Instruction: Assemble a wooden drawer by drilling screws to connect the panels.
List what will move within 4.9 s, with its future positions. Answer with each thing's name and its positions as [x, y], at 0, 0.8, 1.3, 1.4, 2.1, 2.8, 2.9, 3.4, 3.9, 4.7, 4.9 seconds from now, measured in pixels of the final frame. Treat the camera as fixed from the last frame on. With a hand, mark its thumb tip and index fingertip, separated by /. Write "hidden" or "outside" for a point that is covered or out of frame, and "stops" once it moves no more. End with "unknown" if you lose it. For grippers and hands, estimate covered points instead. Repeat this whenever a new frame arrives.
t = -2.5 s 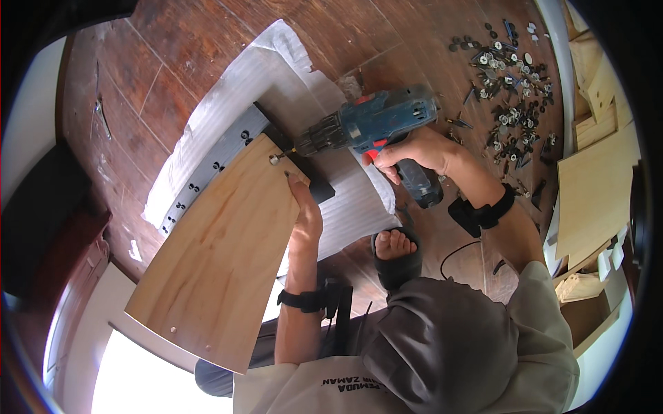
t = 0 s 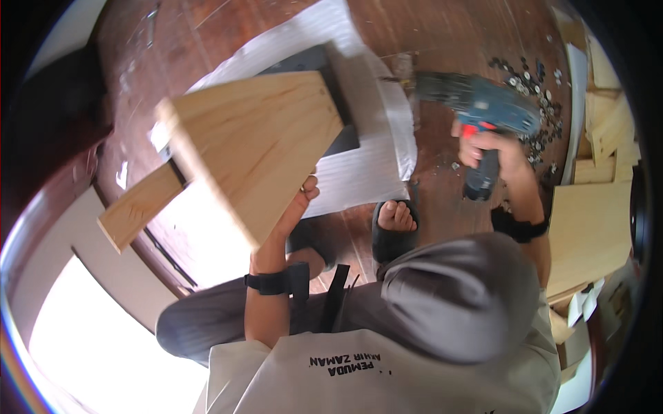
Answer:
blue cordless drill: [485, 103] [54, 371] [119, 318] [117, 320] [71, 233] [149, 180] [150, 178] [154, 175] [154, 177] [161, 170] [161, 168]
silver screw: hidden [122, 341] [141, 320] [139, 325] [107, 262] [177, 163] [178, 160] [181, 160] [182, 160] [161, 189] [161, 188]
left hand: [289, 169]/[298, 159] [120, 321]/[119, 307] [149, 312]/[144, 303] [146, 316]/[142, 309] [118, 238]/[116, 232] [175, 169]/[181, 161] [176, 167]/[181, 161] [179, 167]/[183, 162] [180, 168]/[183, 163] [198, 177]/[187, 170] [199, 176]/[185, 169]
right hand: [475, 138]/[458, 132] [99, 378]/[94, 325] [141, 333]/[143, 319] [140, 334]/[141, 321] [78, 241]/[75, 221] [140, 176]/[140, 168] [141, 174]/[141, 168] [144, 170]/[145, 163] [143, 174]/[144, 166] [146, 163]/[144, 161] [145, 160]/[142, 159]

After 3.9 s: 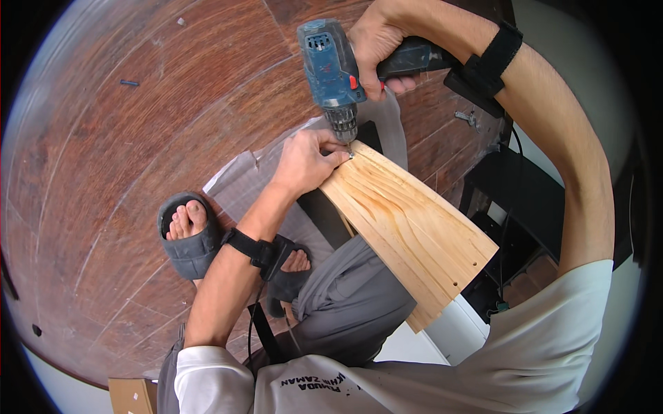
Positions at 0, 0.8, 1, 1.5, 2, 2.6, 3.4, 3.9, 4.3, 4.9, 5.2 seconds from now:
blue cordless drill: [331, 70] [324, 72] [328, 71] [338, 71] [336, 73] [404, 46] [415, 72] [322, 74] [322, 78] [332, 77] [332, 80]
silver screw: hidden hidden hidden hidden hidden [258, 129] [312, 141] [327, 156] [333, 162] [340, 170] [336, 169]
left hand: [343, 156]/[341, 148] [321, 178]/[333, 159] [321, 179]/[334, 157] [322, 179]/[334, 159] [322, 179]/[334, 158] [262, 132]/[275, 113] [325, 154]/[314, 136] [340, 164]/[327, 159] [331, 166]/[325, 168] [330, 171]/[331, 167] [309, 186]/[313, 167]
right hand: [380, 102]/[384, 94] [376, 84]/[373, 64] [380, 79]/[380, 61] [385, 79]/[384, 60] [367, 83]/[348, 65] [407, 93]/[404, 58] [418, 112]/[419, 83] [379, 93]/[382, 59] [371, 94]/[378, 68] [379, 90]/[377, 68] [379, 95]/[379, 71]

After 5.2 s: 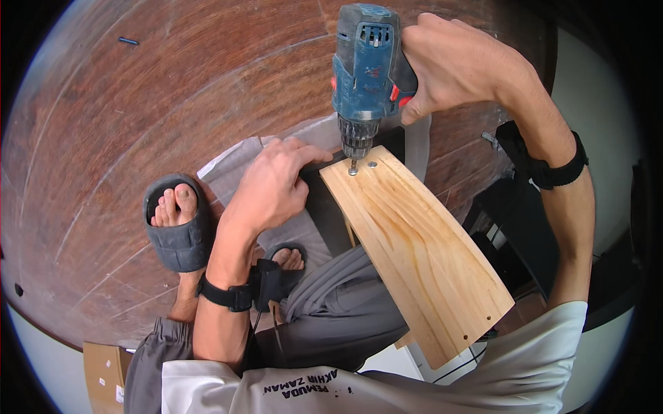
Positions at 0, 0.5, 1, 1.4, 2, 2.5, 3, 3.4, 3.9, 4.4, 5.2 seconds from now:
blue cordless drill: [367, 70] [362, 66] [363, 72] [365, 76] [364, 71] [376, 73] [400, 64] [391, 65] [384, 71] [429, 49] [297, 277]
left hand: [317, 186]/[325, 165] [320, 184]/[330, 158] [319, 184]/[329, 160] [318, 178]/[328, 161] [316, 178]/[327, 160] [320, 176]/[329, 160] [315, 177]/[328, 159] [315, 178]/[325, 160] [315, 180]/[326, 160] [308, 180]/[319, 160] [302, 107]/[292, 94]
right hand: [417, 99]/[423, 72] [412, 90]/[420, 69] [408, 92]/[399, 66] [398, 102]/[383, 71] [408, 95]/[408, 73] [416, 99]/[405, 70] [436, 101]/[431, 73] [430, 97]/[428, 70] [427, 93]/[427, 75] [459, 101]/[431, 63] [290, 292]/[297, 287]

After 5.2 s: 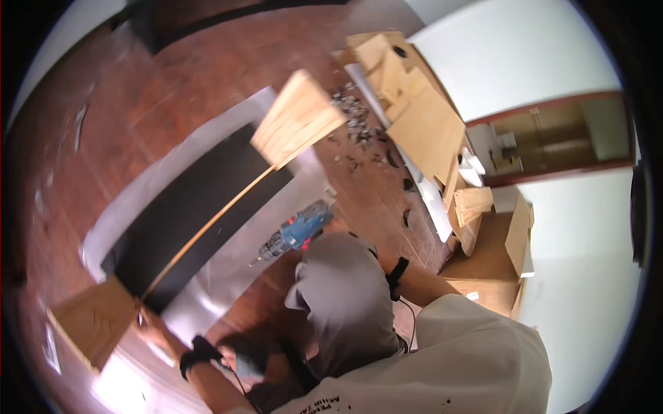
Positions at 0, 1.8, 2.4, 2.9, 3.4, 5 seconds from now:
blue cordless drill: [300, 228] [349, 228] stops
large thin plywood panel: [427, 132] [440, 47] [77, 263] [127, 55] [108, 138] [232, 142]
left hand: [140, 296]/[140, 299] [431, 70]/[381, 50] unknown
right hand: [315, 238]/[315, 224] [456, 181]/[450, 168] [418, 285]/[416, 300] [484, 66]/[453, 38] [436, 31]/[405, 10] [448, 35]/[415, 9]

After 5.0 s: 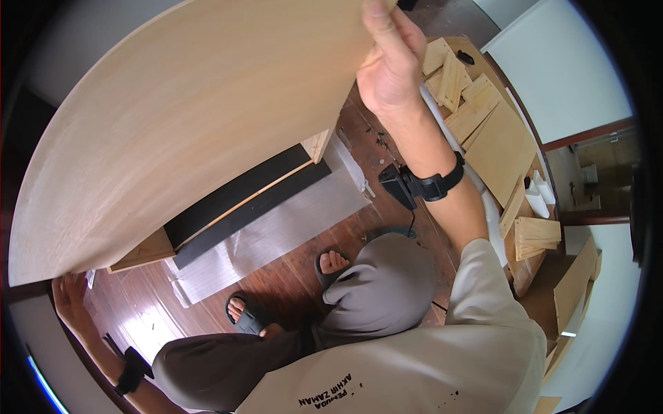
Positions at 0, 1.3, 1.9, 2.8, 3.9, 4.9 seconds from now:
large thin plywood panel: [197, 119] [208, 143] [219, 182] [214, 199] [244, 222] [236, 207]
left hand: [64, 277]/[64, 265] [86, 272]/[84, 264] [114, 262]/[99, 249] [129, 260]/[119, 246] [161, 248]/[164, 234] [165, 235]/[166, 226]
right hand: [377, 1]/outside [340, 34]/[317, 25] [322, 115]/[324, 104] [315, 136]/[303, 125] [340, 240]/[338, 236] [266, 216]/[266, 214]

